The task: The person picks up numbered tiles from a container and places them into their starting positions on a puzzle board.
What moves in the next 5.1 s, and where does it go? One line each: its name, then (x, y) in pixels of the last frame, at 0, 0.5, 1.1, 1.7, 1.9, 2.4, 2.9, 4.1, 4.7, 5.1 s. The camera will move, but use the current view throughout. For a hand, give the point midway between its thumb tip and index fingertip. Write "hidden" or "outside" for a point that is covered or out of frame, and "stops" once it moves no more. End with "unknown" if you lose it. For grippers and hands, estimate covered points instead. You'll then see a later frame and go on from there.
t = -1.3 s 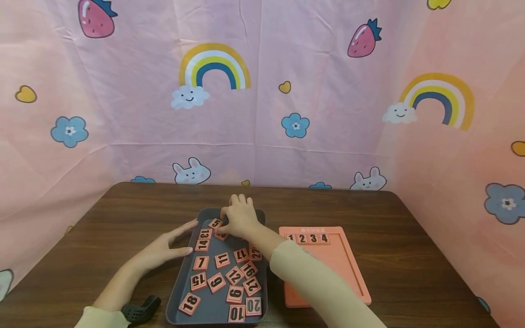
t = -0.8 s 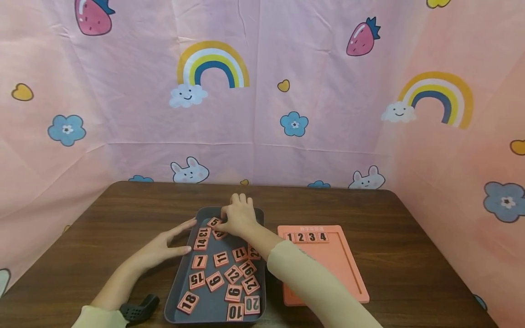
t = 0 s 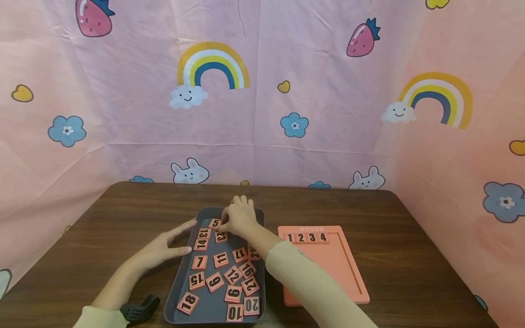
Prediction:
pink number 5 tile: (215, 223) (219, 218) (229, 214) (254, 226) (269, 227) (305, 230) (331, 234) (332, 238) stops
right hand: (212, 227) (215, 222) (227, 218) (253, 229) (268, 229) (303, 232) (327, 236) (327, 237) (318, 233) (298, 232)

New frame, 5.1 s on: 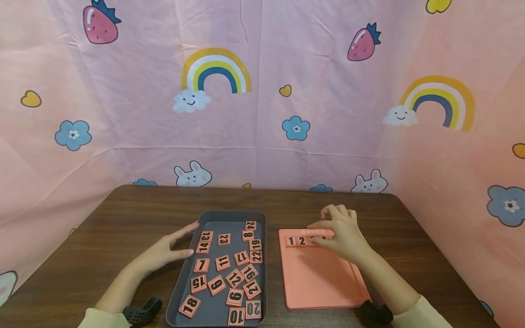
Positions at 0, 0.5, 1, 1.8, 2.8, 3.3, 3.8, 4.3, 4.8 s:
pink number 6 tile: (235, 297) (235, 297) (235, 297) (235, 297) (234, 297) (235, 301) (235, 300) (233, 291) (264, 259)
right hand: (301, 235) (273, 247) (248, 262) (225, 287) (225, 291) (227, 297) (228, 299) (227, 290) (256, 261)

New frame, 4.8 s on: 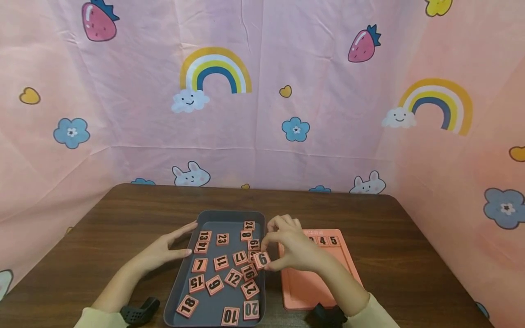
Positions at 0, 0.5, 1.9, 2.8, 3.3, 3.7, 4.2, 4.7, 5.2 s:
pink number 6 tile: (262, 260) (293, 248) stops
pink number 7 tile: (199, 265) (199, 265) (199, 265) (199, 265) (199, 265) (199, 265) (199, 265) (201, 263) (218, 255)
right hand: (255, 261) (285, 251) (279, 249) (225, 260) (200, 263) (197, 266) (195, 266) (196, 264) (213, 256)

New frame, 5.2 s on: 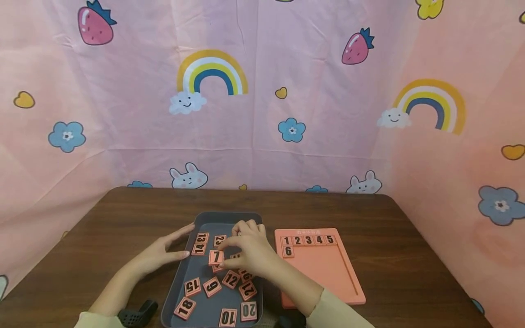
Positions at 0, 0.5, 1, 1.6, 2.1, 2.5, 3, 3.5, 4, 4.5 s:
pink number 7 tile: (216, 257) (253, 259) (287, 254) (300, 250) stops
right hand: (211, 258) (247, 260) (280, 256) (294, 251) (293, 251) (290, 249) (272, 246) (245, 255) (225, 266) (229, 238)

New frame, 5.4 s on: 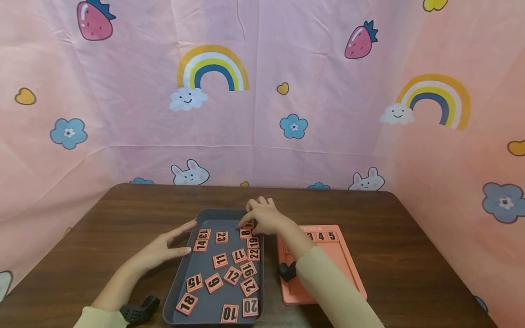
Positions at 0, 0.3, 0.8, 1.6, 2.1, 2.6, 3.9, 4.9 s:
pink number 8 tile: (245, 232) (244, 236) (243, 230) (277, 233) (306, 243) (313, 245) stops
right hand: (237, 231) (236, 234) (238, 230) (274, 235) (301, 243) (308, 246) (288, 245) (221, 275)

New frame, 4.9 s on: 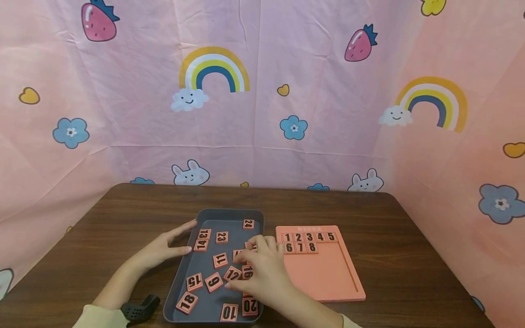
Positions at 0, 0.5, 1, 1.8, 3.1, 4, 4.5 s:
pink number 9 tile: (214, 282) (214, 282) (214, 281) (213, 277) (293, 258) (324, 245) (323, 246)
right hand: (222, 275) (207, 280) (204, 285) (208, 282) (287, 260) (318, 246) (317, 247)

